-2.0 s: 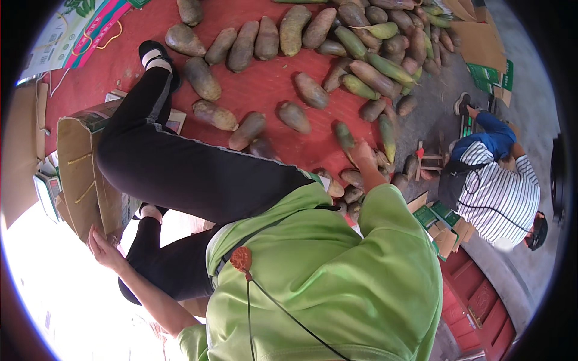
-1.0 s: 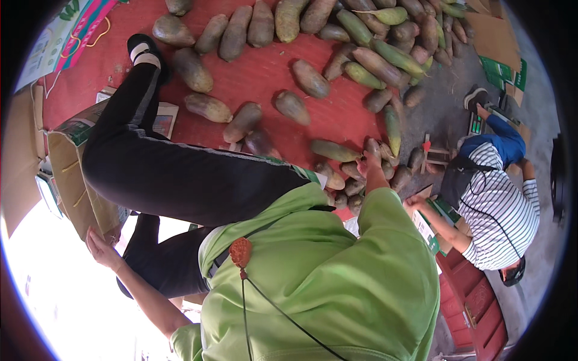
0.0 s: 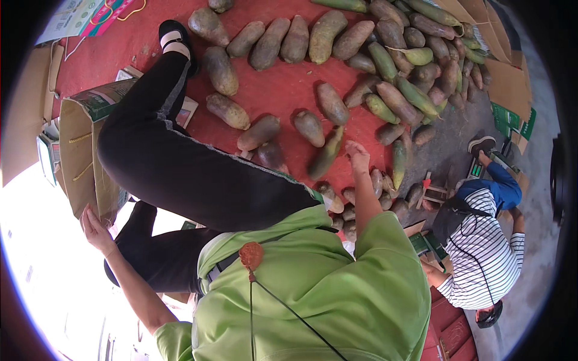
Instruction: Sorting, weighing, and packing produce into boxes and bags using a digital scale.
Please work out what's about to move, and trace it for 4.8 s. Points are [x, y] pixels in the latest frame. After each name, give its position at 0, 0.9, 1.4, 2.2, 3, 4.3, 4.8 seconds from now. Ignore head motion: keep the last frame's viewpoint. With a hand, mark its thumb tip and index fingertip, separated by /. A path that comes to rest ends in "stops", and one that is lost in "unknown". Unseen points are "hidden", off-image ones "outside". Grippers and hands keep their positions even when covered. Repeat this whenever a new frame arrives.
open cardboard gift box with yellow rope handles: [90, 152] [91, 164] [84, 174] [83, 186] [82, 192] [95, 158] [95, 154]
tapered green radish: [326, 154] [351, 141] [355, 133] hidden [97, 147] stops
left hand: [88, 211]/[88, 206] [88, 213]/[87, 207] [88, 210]/[87, 206] [93, 220]/[91, 214] [86, 225]/[85, 220] [90, 222]/[88, 214] [85, 212]/[84, 206]
right hand: [346, 145]/[349, 138] [356, 128]/[355, 129] [366, 133]/[359, 128] unknown

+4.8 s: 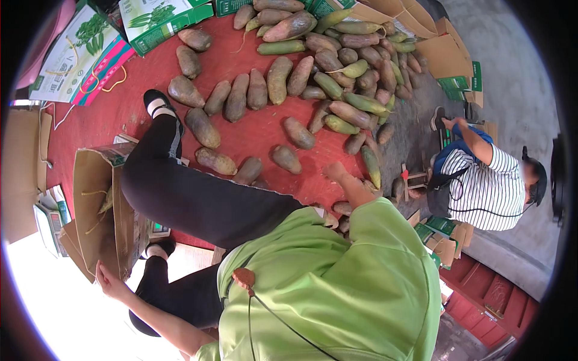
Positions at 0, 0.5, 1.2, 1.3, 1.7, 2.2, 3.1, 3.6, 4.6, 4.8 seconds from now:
open cardboard gift box with yellow rope handles: [104, 212] [105, 214] [101, 213] [99, 211] [99, 213] [99, 209] [104, 211] [102, 219] [96, 233] [110, 207]
thick green radish: [341, 125] [341, 125] [340, 142] [339, 144] [337, 149] [343, 151] [312, 139] [95, 129] [109, 226] [109, 226]
left hand: [100, 266]/[98, 262] [103, 271]/[101, 267] [105, 270]/[103, 266] [104, 269]/[102, 265] [105, 269]/[103, 266] [106, 268]/[105, 265] [107, 265]/[104, 260] [107, 274]/[104, 269] [106, 294]/[102, 289] [101, 296]/[98, 293]
right hand: [327, 175]/[327, 175] [310, 130]/[309, 132] [328, 157]/[327, 155] [331, 164]/[333, 166] [333, 145]/[340, 150] [340, 146]/[348, 148] [327, 159]/[320, 148] [112, 127]/[103, 108] [71, 130]/[78, 124] [95, 139]/[115, 118]

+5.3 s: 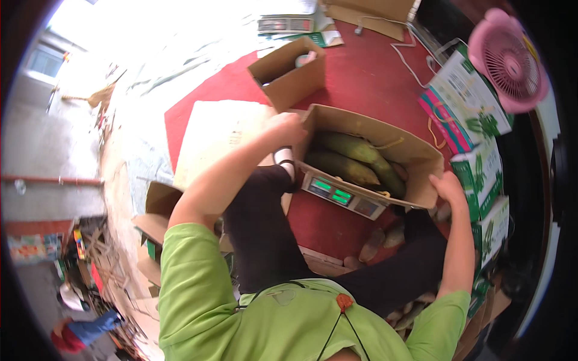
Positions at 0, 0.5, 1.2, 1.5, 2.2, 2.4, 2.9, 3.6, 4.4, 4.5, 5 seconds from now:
open cardboard gift box with yellow rope handles: [370, 158] [295, 113] [195, 175] [188, 171] [188, 171] [188, 171] [188, 171] [188, 171] hidden hidden hidden
left hand: [305, 135]/[292, 134] [234, 113]/[231, 115] [153, 165]/[149, 166] [205, 167]/[198, 165] [226, 198]/[220, 197] [222, 206]/[213, 204] [204, 160]/[207, 152] [320, 209]/[328, 196] [336, 212]/[345, 199] [335, 211]/[345, 201] [329, 207]/[340, 196]
right hand: [431, 178]/[439, 183] [398, 101]/[401, 102] [242, 160]/[254, 167] [296, 137]/[300, 143] [387, 186]/[388, 182] [383, 184]/[383, 180] [379, 179]/[379, 172] [392, 185]/[393, 175] [389, 183]/[391, 175] [388, 183]/[390, 175] [429, 174]/[433, 165]

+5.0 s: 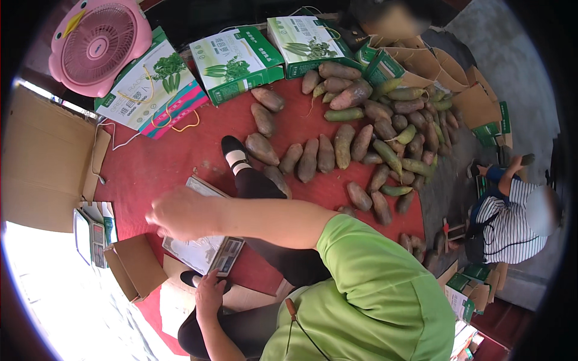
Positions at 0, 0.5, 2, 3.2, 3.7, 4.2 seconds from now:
green and white gift box with open flaps: [235, 63] [235, 63] [238, 62] [233, 56] [213, 85] [134, 191]
left hand: [224, 284]/[217, 270] [224, 286]/[217, 275] [227, 279]/[222, 268] [220, 274]/[218, 261] [215, 277]/[206, 264] [166, 284]/[155, 275]
right hand: [165, 234]/[160, 222] [290, 173]/[288, 169] [262, 84]/[261, 86] [252, 45]/[249, 47] [224, 30]/[224, 36] [100, 209]/[105, 184]

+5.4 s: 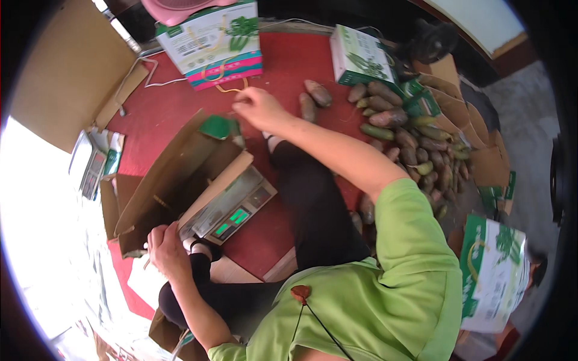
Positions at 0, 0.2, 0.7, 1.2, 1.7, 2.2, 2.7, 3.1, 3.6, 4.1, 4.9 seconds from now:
green and white gift box with open flaps: [185, 185] [190, 190] [197, 199] [195, 190] [195, 193] [192, 188] [193, 192] [198, 194] [199, 192] [203, 193] [194, 190]
brownish radish: hidden [325, 150] [325, 150] [325, 150] [325, 150] [325, 150] [325, 150] [318, 152] [317, 156] [315, 157] [210, 112]
left hand: [175, 232]/[175, 225] [179, 233]/[178, 227] [181, 250]/[178, 232] [180, 246]/[180, 231] [179, 247]/[181, 231] [178, 251]/[179, 232] [178, 254]/[176, 236] [178, 256]/[174, 236] [180, 252]/[177, 234] [180, 249]/[179, 233] [182, 246]/[183, 227]
right hand: [235, 107]/[238, 101] [215, 137]/[221, 126] [231, 125]/[234, 109] [332, 198]/[334, 191] [322, 214]/[325, 205] [315, 211]/[318, 200] [329, 165]/[329, 155] [324, 152]/[320, 150] [325, 156]/[319, 153] [328, 161]/[322, 154] [271, 146]/[249, 118]

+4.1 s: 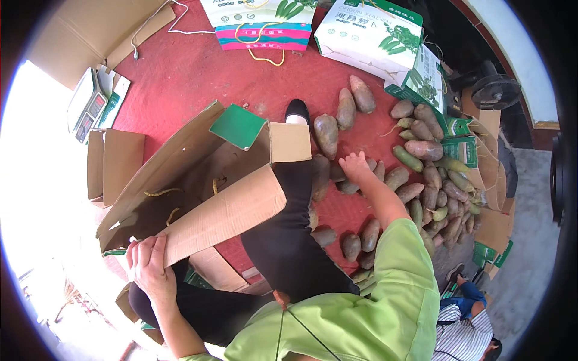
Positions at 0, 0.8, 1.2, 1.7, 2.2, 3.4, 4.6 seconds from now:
green and white gift box with open flaps: [199, 191] [188, 187] [190, 181] [198, 183] [201, 190] [204, 184] [199, 177]
brownish radish: [340, 171] [217, 270] hidden hidden hidden hidden hidden
green and white gift box with white bottom: [370, 36] [370, 36] [370, 36] [370, 36] [370, 36] [381, 33] [388, 114]
left hand: [159, 255]/[161, 237] [163, 251]/[167, 231] [164, 244]/[167, 229] [163, 244]/[167, 228] [161, 249]/[163, 232] [159, 250]/[162, 224] [155, 237]/[159, 220]
right hand: [350, 173]/[345, 163] [310, 191]/[289, 134] [174, 221]/[153, 187] [300, 145]/[291, 121] [390, 97]/[399, 88] [333, 79]/[340, 65] [332, 253]/[331, 247]

